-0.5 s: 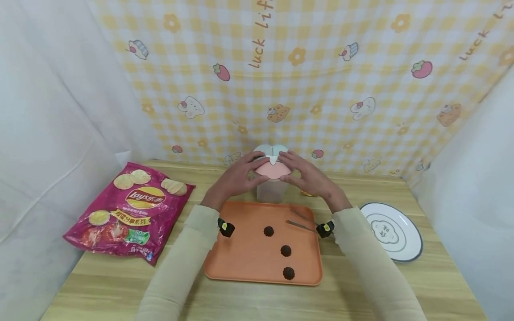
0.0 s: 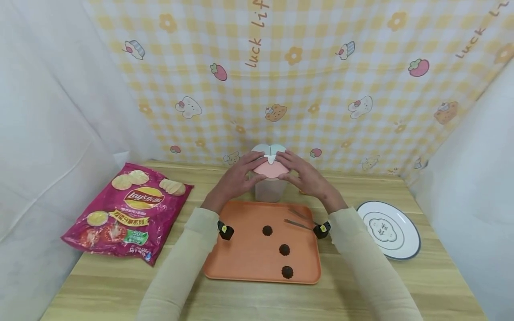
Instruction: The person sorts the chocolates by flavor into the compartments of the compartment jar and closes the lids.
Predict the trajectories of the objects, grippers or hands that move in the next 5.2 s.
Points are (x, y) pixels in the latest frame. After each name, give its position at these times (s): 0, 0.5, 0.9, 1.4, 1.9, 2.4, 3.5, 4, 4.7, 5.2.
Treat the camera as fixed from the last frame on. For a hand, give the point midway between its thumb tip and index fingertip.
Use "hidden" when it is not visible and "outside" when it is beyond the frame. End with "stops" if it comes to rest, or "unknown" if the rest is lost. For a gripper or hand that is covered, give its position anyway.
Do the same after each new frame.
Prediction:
metal tongs: (307, 222) (307, 222) (307, 222) (307, 222) (307, 222) (307, 222) (310, 227) (302, 229) (295, 234) (296, 234)
left hand: (263, 169) (264, 157) (261, 152) stops
right hand: (275, 168) (276, 158) (279, 155) (280, 156) (304, 172) (315, 224) (316, 233) (309, 235) (299, 238) (299, 237)

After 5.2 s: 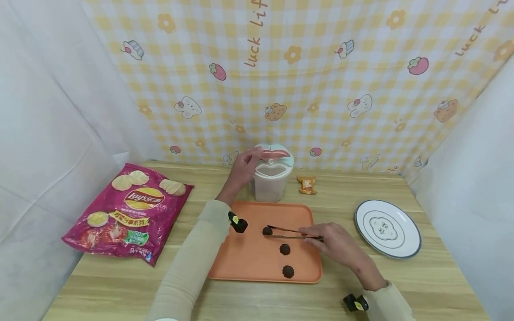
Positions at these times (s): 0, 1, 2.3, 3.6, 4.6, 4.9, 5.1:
metal tongs: (296, 234) (295, 234) (298, 184) (304, 193) (317, 245) (315, 246) (313, 246)
round dark chocolate: (267, 231) (267, 231) (274, 167) (261, 197) stops
right hand: (300, 236) (299, 238) (305, 190) (308, 199) (324, 248) stops

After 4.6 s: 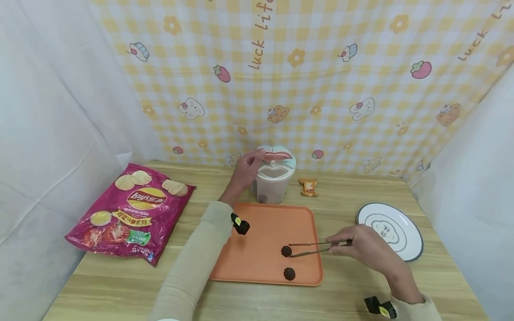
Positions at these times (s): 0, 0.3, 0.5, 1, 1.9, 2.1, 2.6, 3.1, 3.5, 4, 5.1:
metal tongs: (320, 247) (317, 247) (315, 247) (315, 248) (313, 228) (311, 214) (307, 187) (303, 186) (302, 186) (304, 187) (315, 206)
round dark chocolate: (287, 251) (287, 251) (286, 252) (285, 252) (278, 224) (278, 205) (279, 171) (276, 170) (275, 170) (275, 198) (275, 198)
right hand: (326, 250) (324, 251) (322, 251) (321, 251) (320, 232) (320, 219) (315, 195) (308, 192) (308, 192) (307, 193) (320, 212)

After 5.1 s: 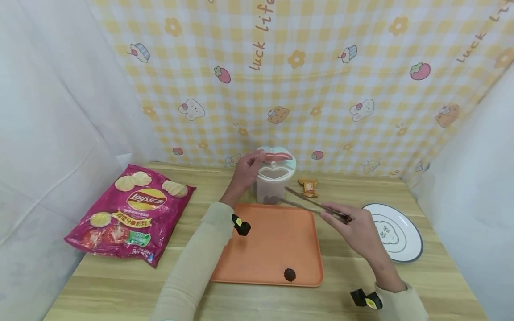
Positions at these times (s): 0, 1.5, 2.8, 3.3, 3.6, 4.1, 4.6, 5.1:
metal tongs: (316, 207) (318, 264) (315, 219) (310, 186) (305, 184) (302, 184) (305, 186) (311, 192)
round dark chocolate: (290, 275) (288, 274) (279, 211) (280, 171) (277, 169) (274, 170) hidden hidden
right hand: (320, 213) (324, 265) (323, 224) (316, 193) (310, 190) (309, 191) (309, 192) (314, 197)

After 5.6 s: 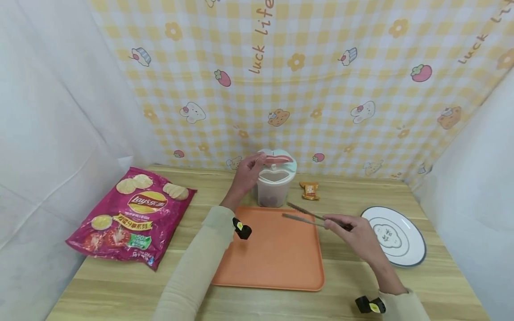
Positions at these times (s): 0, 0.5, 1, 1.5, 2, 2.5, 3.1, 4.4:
metal tongs: (317, 219) (320, 244) stops
left hand: (264, 161) (264, 161) (264, 160) (264, 161) (264, 161) (264, 160) (263, 158) (267, 176)
right hand: (323, 222) (329, 242) (330, 246) (331, 247) (329, 243) (302, 172) (284, 157) (281, 168)

